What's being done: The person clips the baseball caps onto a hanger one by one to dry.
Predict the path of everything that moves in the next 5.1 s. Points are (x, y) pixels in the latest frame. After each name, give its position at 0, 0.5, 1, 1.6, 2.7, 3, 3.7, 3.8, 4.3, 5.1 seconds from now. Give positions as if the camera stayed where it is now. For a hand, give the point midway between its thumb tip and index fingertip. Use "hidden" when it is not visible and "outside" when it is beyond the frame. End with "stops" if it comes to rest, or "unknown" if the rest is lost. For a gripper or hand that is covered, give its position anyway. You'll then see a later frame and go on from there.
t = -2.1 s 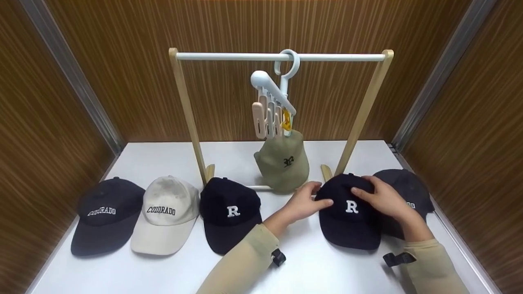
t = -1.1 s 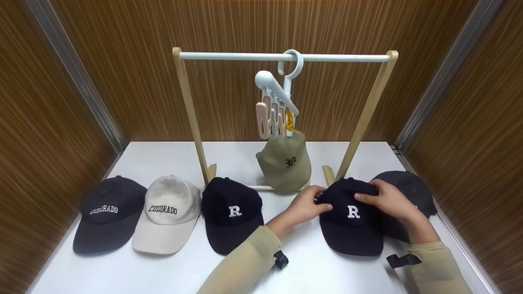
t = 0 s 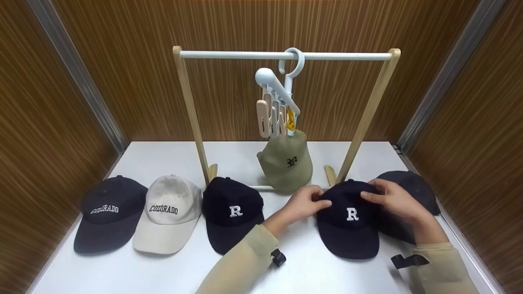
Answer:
navy baseball cap with white R: (349, 219) (341, 215) (341, 213) (338, 213) (331, 209) (328, 207) (319, 202) (318, 201) (311, 197) (297, 193)
left hand: (331, 199) (327, 194) (328, 192) (328, 191) (325, 185) (322, 183) (315, 177) (313, 176) (307, 172) (294, 167)
right hand: (366, 191) (363, 189) (363, 187) (360, 185) (353, 181) (351, 179) (342, 173) (341, 172) (332, 168) (318, 164)

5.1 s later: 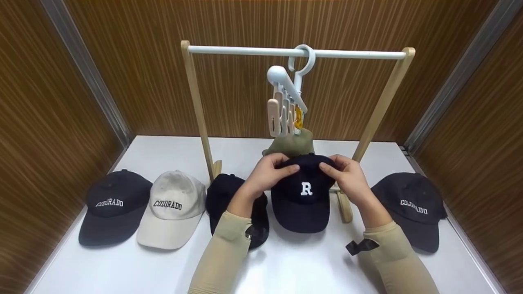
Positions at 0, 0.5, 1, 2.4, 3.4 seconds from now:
navy baseball cap with white R: (302, 193) (295, 188) (289, 185) (285, 180) hidden
left hand: (300, 166) (293, 161) (287, 158) (283, 152) unknown
right hand: (325, 164) (317, 159) (310, 156) (304, 150) unknown

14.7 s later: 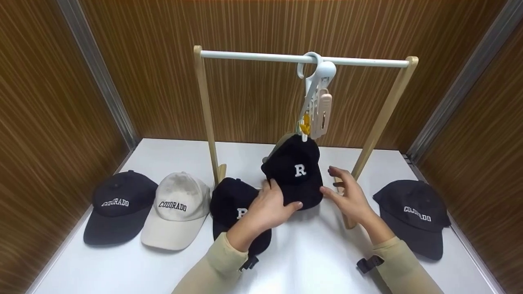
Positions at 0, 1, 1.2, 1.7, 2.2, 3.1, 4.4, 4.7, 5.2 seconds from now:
left hand: (289, 188) (311, 198) (317, 199) (334, 203) (350, 205) (363, 202) (372, 207) (375, 208) (376, 210)
right hand: (329, 175) (344, 182) (348, 184) (363, 181) (376, 178) (400, 177) (425, 181) (427, 184) (428, 185)

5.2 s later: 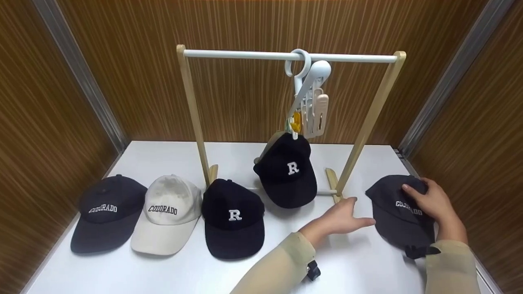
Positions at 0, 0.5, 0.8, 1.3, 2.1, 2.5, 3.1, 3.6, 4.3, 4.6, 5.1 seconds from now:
dark gray COLORADO baseball cap: (403, 211) (399, 211) (396, 210) (390, 209) (384, 210) stops
left hand: (368, 206) (369, 207) (369, 209) (375, 213) (375, 215) (374, 213) (369, 204) (366, 198) (365, 190) unknown
right hand: (419, 180) (416, 180) (412, 180) (406, 179) (395, 180) (397, 178) (398, 177) (399, 176) (399, 174) (401, 176) (404, 178)

